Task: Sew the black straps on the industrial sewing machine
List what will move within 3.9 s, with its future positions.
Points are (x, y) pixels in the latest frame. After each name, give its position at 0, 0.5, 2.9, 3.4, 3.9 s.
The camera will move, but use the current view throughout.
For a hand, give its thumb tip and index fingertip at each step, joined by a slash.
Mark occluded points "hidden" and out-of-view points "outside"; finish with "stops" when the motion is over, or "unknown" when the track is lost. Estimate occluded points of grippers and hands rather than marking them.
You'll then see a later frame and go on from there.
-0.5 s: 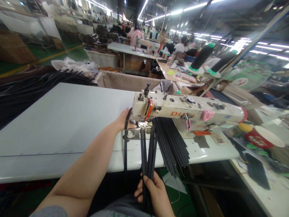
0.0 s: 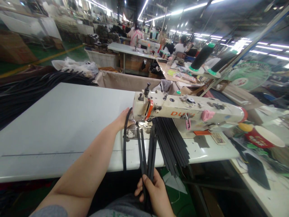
black strap: (140, 151) (139, 149) (125, 141) hidden hidden
right hand: (143, 172)/(143, 173) (141, 166)/(142, 169) (143, 172)/(141, 175) (144, 172)/(141, 175) (142, 169)/(143, 170)

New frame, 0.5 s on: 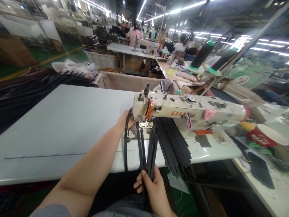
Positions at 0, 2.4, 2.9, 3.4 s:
black strap: (140, 149) (126, 142) hidden hidden
left hand: (137, 117)/(139, 112) (136, 130)/(138, 117) unknown
right hand: (142, 167)/(144, 170) (145, 173)/(142, 176) (145, 173)/(143, 176) (143, 169)/(145, 171)

